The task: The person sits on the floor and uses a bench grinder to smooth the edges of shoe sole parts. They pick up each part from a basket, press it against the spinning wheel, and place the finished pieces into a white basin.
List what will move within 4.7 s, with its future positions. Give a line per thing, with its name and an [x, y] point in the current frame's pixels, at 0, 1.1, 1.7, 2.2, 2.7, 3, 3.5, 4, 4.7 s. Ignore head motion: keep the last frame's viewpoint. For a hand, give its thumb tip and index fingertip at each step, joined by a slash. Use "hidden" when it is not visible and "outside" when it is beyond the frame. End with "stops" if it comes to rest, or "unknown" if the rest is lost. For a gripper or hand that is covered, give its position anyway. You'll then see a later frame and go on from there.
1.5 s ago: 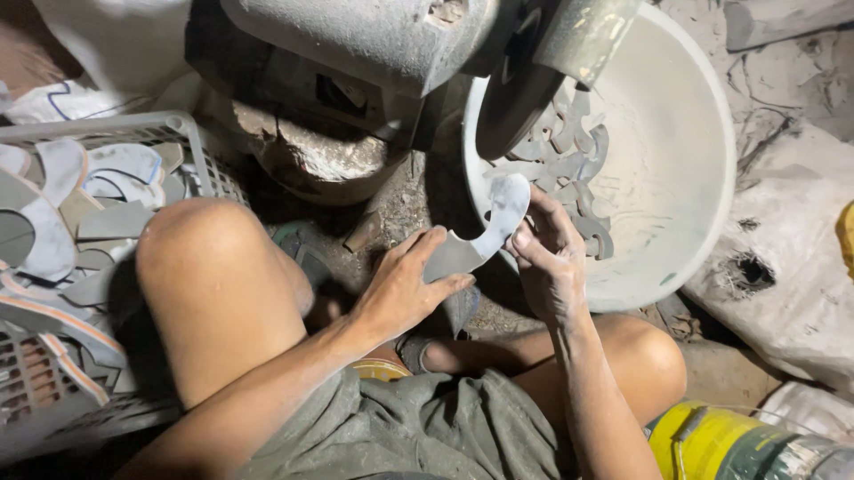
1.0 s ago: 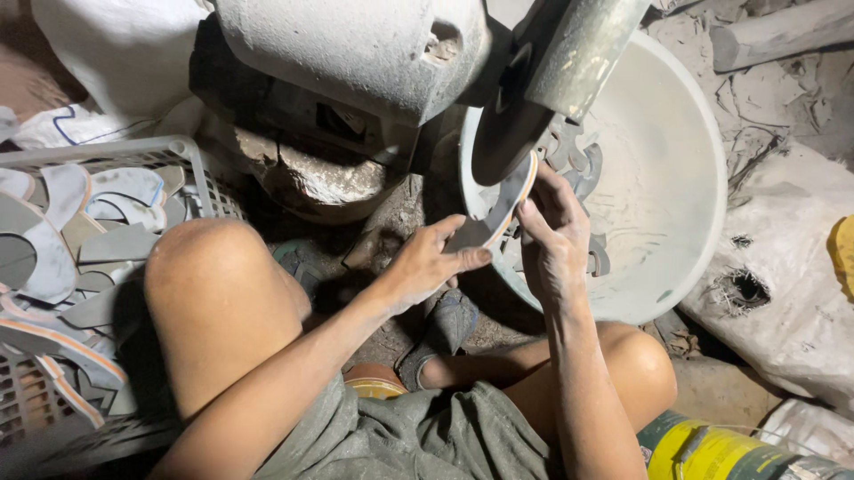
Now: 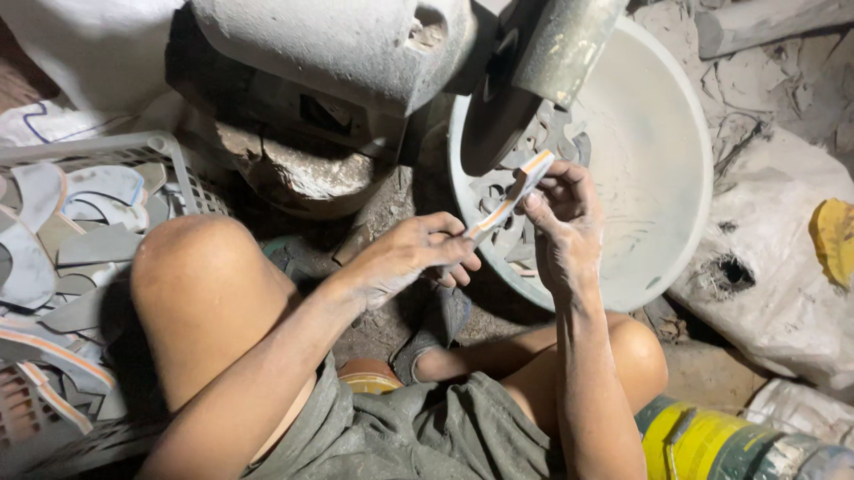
curved grey sole piece with orange-striped edge: [504, 207] [492, 188] [460, 224] [491, 197] [486, 190] [473, 198] [456, 226] [452, 238] hidden
left hand: [471, 250]/[474, 249] [492, 219]/[492, 211] [450, 293]/[438, 265] [486, 254]/[478, 232] [482, 223]/[466, 200] [469, 237]/[463, 225] [443, 294]/[433, 267] [449, 299]/[435, 260] [215, 214]/[189, 178]
right hand: [527, 202]/[545, 165] [507, 159]/[527, 114] [461, 236]/[474, 202] [503, 196]/[522, 153] [501, 149]/[519, 114] [483, 171]/[497, 139] [462, 230]/[476, 191] [484, 246]/[500, 201] [509, 229]/[530, 223]

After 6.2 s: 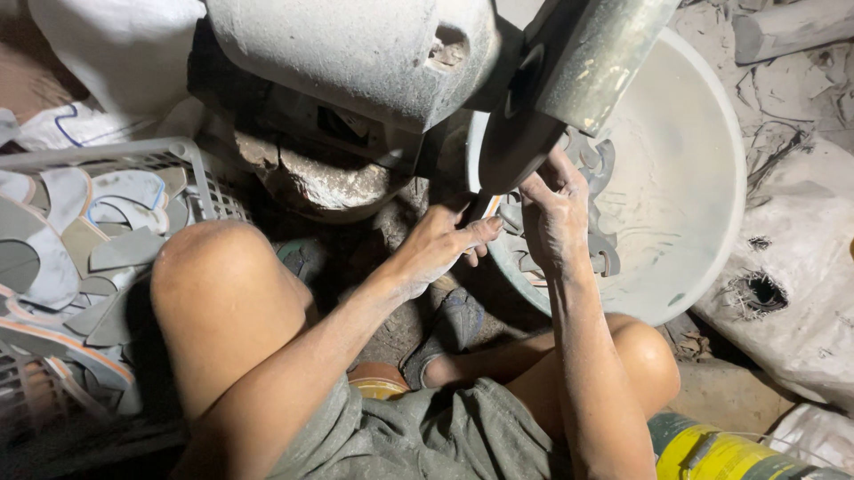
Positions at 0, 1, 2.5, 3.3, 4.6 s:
curved grey sole piece with orange-striped edge: [491, 201] [470, 258] [482, 219] [518, 242] [502, 204]
left hand: [497, 228]/[487, 243] [464, 323]/[440, 269] [475, 263]/[452, 231] [461, 258]/[473, 258] [494, 239]/[482, 211]
right hand: [519, 171]/[520, 147] [482, 268]/[493, 216] [488, 218]/[504, 170] [542, 242]/[554, 206] [507, 180]/[534, 132]

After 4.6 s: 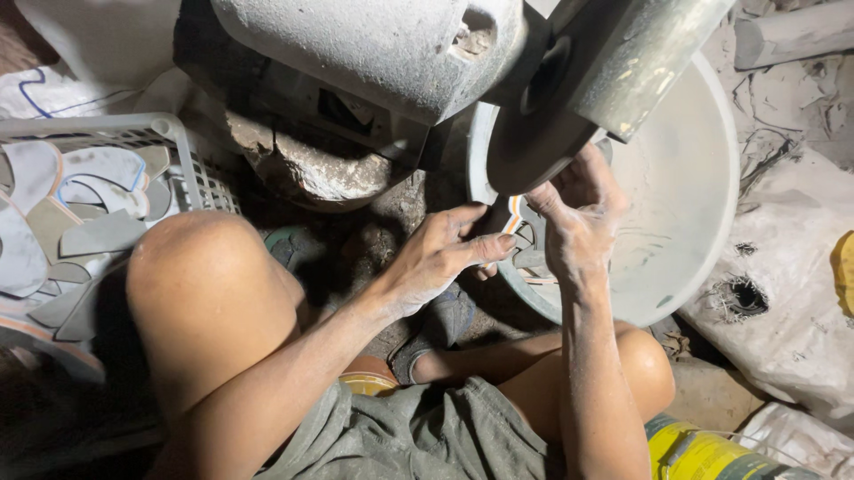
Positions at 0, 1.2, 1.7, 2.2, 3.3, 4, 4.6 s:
curved grey sole piece with orange-striped edge: [514, 207] [520, 212] [467, 236] [513, 209] [497, 223] [459, 248] [138, 145]
left hand: [506, 244]/[488, 211] [509, 271]/[506, 258] [469, 293]/[458, 265] [507, 269]/[503, 241] [488, 271]/[463, 235] [448, 308]/[438, 278] [346, 267]/[330, 232]
right hand: [523, 182]/[553, 132] [536, 203]/[576, 147] [486, 232]/[507, 195] [537, 205]/[572, 158] [517, 198]/[528, 170] [487, 255]/[502, 218] [533, 234]/[543, 221]

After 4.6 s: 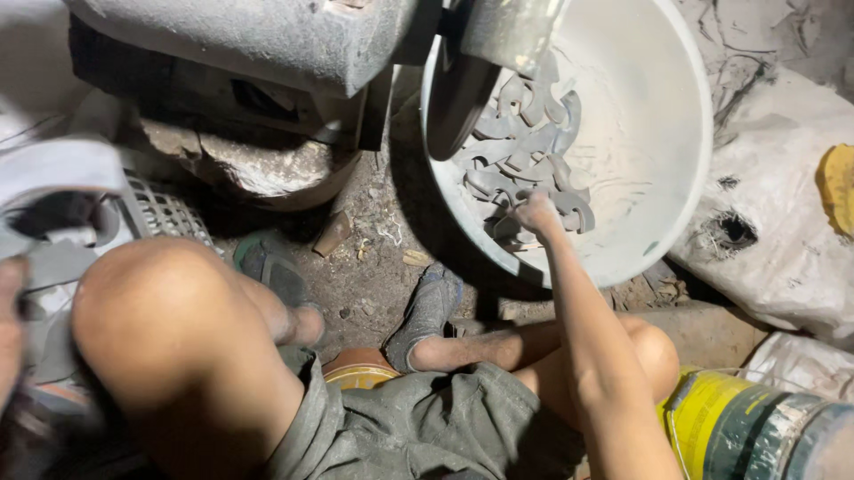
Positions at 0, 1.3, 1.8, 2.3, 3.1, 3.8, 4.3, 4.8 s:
curved grey sole piece with orange-striped edge: [64, 165] [23, 331] stops
curved grey sole piece with orange-striped edge: hidden [479, 207] [460, 174] [445, 172] [432, 228] [452, 183] [446, 198] [460, 239]
left hand: [299, 260]/[279, 227] [466, 265]/[457, 234] [453, 203]/[443, 190] [445, 189]/[429, 227] [423, 299]/[406, 252] [457, 206]/[442, 194] [436, 249]/[414, 214] [444, 285]/[418, 235]
right hand: [510, 207]/[519, 192] [513, 194]/[520, 149] [480, 143]/[474, 111] [475, 132]/[474, 119] [443, 241]/[447, 198] [474, 155]/[471, 129] [454, 191]/[462, 151] [484, 237]/[492, 191]

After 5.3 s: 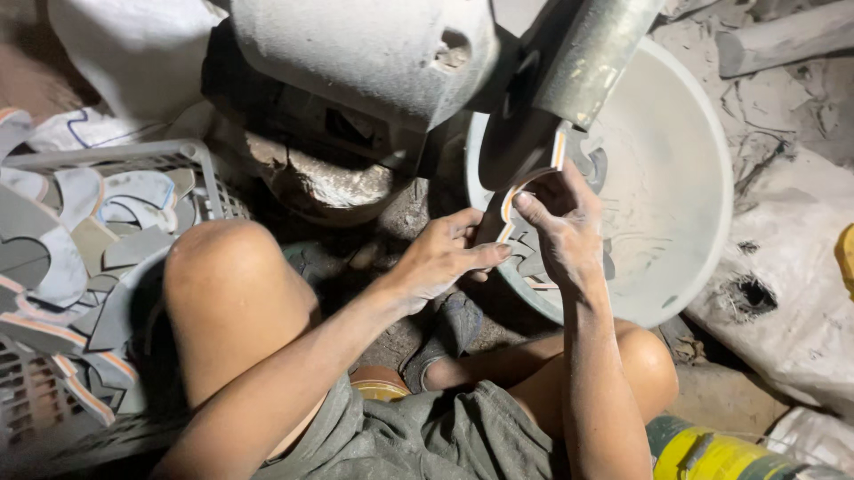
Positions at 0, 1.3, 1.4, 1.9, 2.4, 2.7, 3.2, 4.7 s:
curved grey sole piece with orange-striped edge: [511, 189] [443, 195] [439, 213] [411, 234] [421, 185] [420, 215] [397, 225] [480, 226]
left hand: [505, 255]/[502, 230] [475, 261]/[475, 250] [468, 272]/[462, 249] [475, 295]/[466, 268] [477, 252]/[460, 223] [454, 289]/[444, 262] [454, 294]/[452, 254] [463, 300]/[450, 276]
right hand: [516, 199]/[530, 161] [484, 210]/[492, 181] [476, 221]/[484, 198] [501, 239]/[509, 208] [491, 190]/[504, 161] [470, 228]/[478, 203] [537, 218]/[537, 203] [495, 235]/[509, 198]

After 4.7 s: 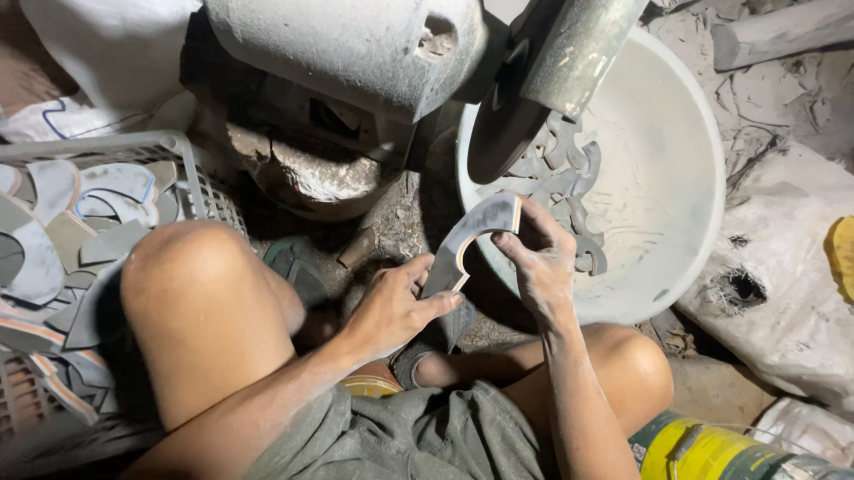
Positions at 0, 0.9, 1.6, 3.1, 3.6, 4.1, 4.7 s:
curved grey sole piece with orange-striped edge: [467, 232] hidden [54, 222] [54, 222] [54, 222] [54, 222] hidden
curved grey sole piece with orange-striped edge: hidden hidden [518, 233] [512, 204] [492, 218] [480, 235] [501, 163]
large white plastic basin: [591, 173] [591, 173] [591, 173] [591, 173] [607, 163] [560, 174] [579, 212]
left hand: [457, 302]/[445, 277] [120, 192]/[168, 174] [469, 300]/[459, 306] [497, 254]/[481, 223] [489, 262]/[480, 252] [474, 284]/[466, 279] [502, 187]/[481, 166]
right hand: [490, 235]/[504, 197] [529, 270]/[544, 252] [518, 216]/[527, 218] [535, 194]/[531, 157] [467, 232]/[471, 211] [471, 254]/[477, 233] [559, 195]/[571, 190]

